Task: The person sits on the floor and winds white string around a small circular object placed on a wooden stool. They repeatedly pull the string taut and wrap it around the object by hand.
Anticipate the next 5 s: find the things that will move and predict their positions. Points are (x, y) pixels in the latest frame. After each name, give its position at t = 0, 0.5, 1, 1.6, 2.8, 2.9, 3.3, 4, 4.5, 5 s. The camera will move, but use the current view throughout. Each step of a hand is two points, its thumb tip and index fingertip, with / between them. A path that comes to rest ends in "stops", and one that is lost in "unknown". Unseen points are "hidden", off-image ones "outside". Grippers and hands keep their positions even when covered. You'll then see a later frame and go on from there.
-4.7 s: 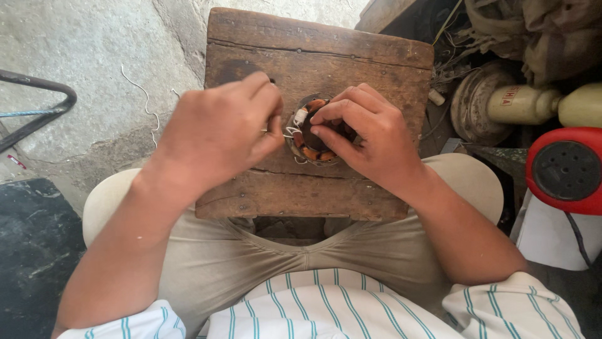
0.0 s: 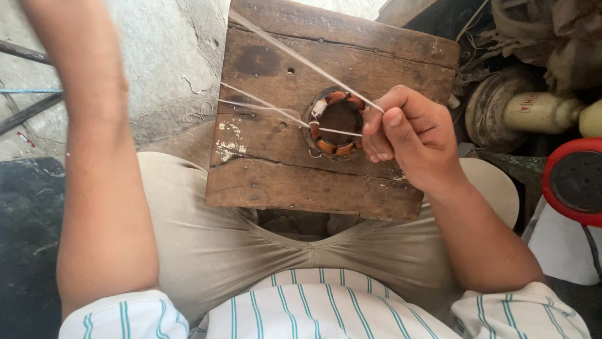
white string: (315, 68) (322, 72) (267, 100) (305, 122) (316, 116) (304, 122) (327, 141) (365, 110) (360, 64) (365, 116)
right hand: (393, 116)/(373, 131) (383, 121)/(367, 133) (356, 114)/(357, 111) (341, 122)/(348, 117) (341, 125)/(346, 104) (343, 126)/(346, 105) (331, 168)/(338, 152) (390, 110)/(371, 121) (452, 102)/(425, 125) (399, 126)/(384, 148)

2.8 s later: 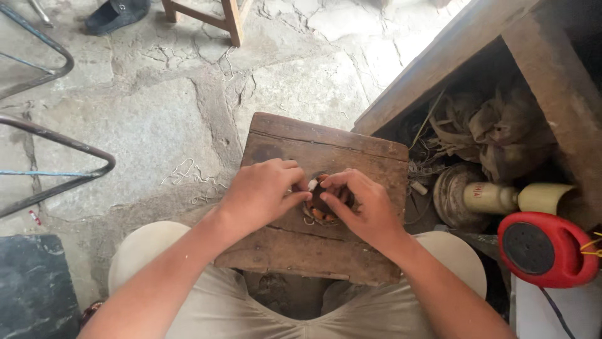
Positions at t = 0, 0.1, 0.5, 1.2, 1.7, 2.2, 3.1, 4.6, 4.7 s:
white string: (306, 191) (297, 195) (314, 207) (340, 186) (334, 156) (340, 191) (324, 162) (315, 159) (317, 165)
left hand: (309, 198)/(297, 191) (316, 201)/(304, 197) (303, 166)/(295, 201) (336, 197)/(331, 181) (179, 86)/(181, 84) (316, 179)/(322, 179) (269, 130)/(274, 129) (215, 96)/(212, 98) (221, 94)/(214, 95)
right hand: (324, 197)/(326, 182) (325, 198)/(326, 183) (318, 228)/(322, 216) (358, 187)/(346, 196) (395, 180)/(381, 196) (364, 198)/(357, 215) (378, 191)/(372, 210) (369, 184)/(360, 199) (367, 184)/(359, 199)

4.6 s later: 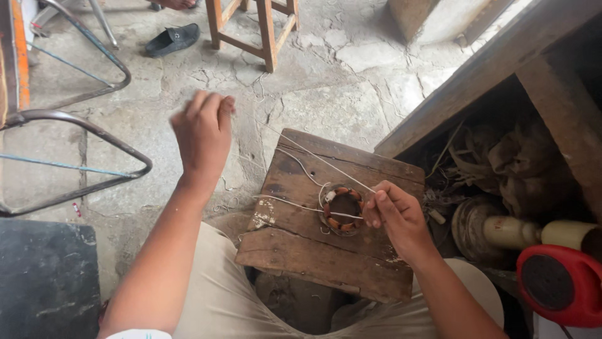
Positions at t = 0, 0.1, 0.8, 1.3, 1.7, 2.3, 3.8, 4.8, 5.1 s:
white string: (329, 165) (331, 172) (333, 179) (320, 156) (324, 190) (292, 158) stops
left hand: (243, 100)/(240, 102) (249, 98)/(243, 100) (292, 124)/(285, 114) (277, 130)/(275, 133) (319, 185)/(321, 180) (323, 195)/(331, 194) (328, 200)/(334, 191) (328, 204)/(335, 194) (329, 202)/(327, 202)
right hand: (380, 193)/(371, 208) (378, 193)/(369, 208) (376, 193)/(368, 212) (383, 191)/(374, 208) (352, 205)/(352, 206) (342, 212)/(346, 208) (325, 97)/(347, 39) (263, 276)/(245, 253) (309, 247)/(308, 239)

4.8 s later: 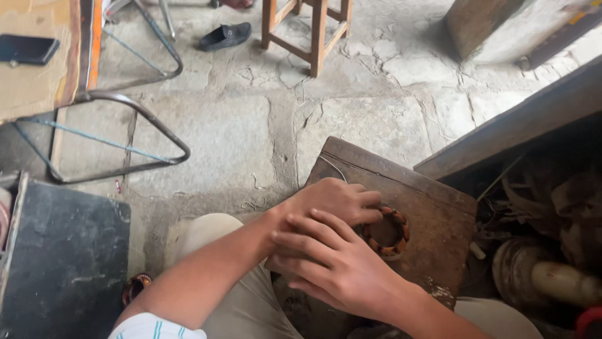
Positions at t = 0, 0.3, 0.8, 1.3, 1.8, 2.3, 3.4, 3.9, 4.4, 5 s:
white string: (336, 169) (335, 167) (332, 157) (332, 157) (333, 166) (376, 194) (335, 173) (374, 220) (357, 221) (381, 208)
left hand: (365, 216)/(375, 208) (368, 216)/(366, 215) (359, 206)/(368, 203) (359, 219)/(370, 207) (371, 219)/(372, 205) (360, 208)/(368, 197) (370, 225)/(374, 218) (384, 221)/(393, 216) (378, 195)/(389, 197) (378, 182)/(379, 173)
right hand: (294, 280)/(281, 253) (344, 259)/(345, 251) (280, 294)/(260, 231) (156, 236)/(140, 175) (355, 233)/(354, 227) (396, 195)/(390, 192) (295, 295)/(308, 268) (408, 171)/(437, 148) (388, 229)/(374, 230) (405, 219)/(389, 228)

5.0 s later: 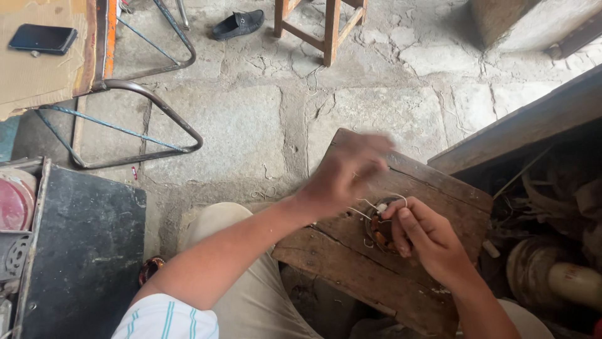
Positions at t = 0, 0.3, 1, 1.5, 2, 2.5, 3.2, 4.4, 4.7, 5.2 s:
white string: (388, 200) (404, 201) (398, 202) (388, 183) (381, 154) (386, 207) (411, 67) (336, 204) (336, 205) (412, 206)
left hand: (384, 170)/(385, 162) (395, 195)/(386, 190) (406, 213)/(393, 203) (333, 106)/(325, 92) (314, 106)/(307, 110) (390, 201)/(391, 200) (250, 58)/(261, 79) (265, 144)/(273, 145) (335, 155)/(349, 144) (372, 167)/(363, 182)
right hand: (413, 211)/(395, 219) (418, 209)/(408, 230) (416, 209)/(400, 228) (426, 207)/(411, 228) (456, 200)/(438, 224) (409, 208)/(396, 227) (506, 58)/outside (380, 219)/(368, 224) (380, 216)/(372, 226) (444, 154)/(507, 83)

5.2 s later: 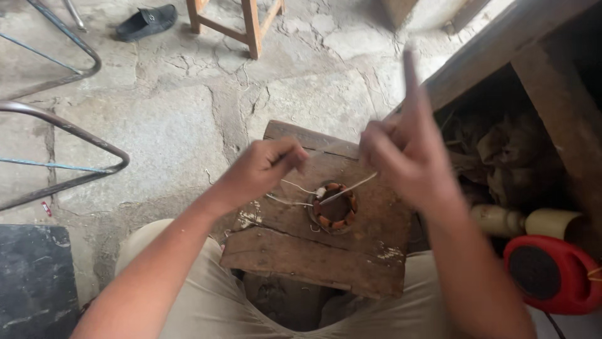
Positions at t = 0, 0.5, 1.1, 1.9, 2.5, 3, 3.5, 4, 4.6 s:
white string: (348, 189) (333, 194) (316, 208) (298, 170) (309, 153) (283, 181) (311, 192) (306, 194) (312, 199)
left hand: (306, 160)/(303, 175) (236, 116)/(226, 131) (327, 183)/(319, 184) (277, 134)/(274, 122) (210, 105)/(205, 114) (156, 95)/(144, 91) (311, 197)/(312, 183) (300, 192)/(292, 187) (307, 204)/(307, 194)
right hand: (364, 135)/(405, 60) (345, 153)/(326, 127) (343, 191)/(335, 211) (354, 180)/(339, 199) (370, 166)/(364, 190) (320, 208)/(321, 200) (316, 216)/(321, 206) (315, 216)/(323, 206) (319, 211)/(326, 202)

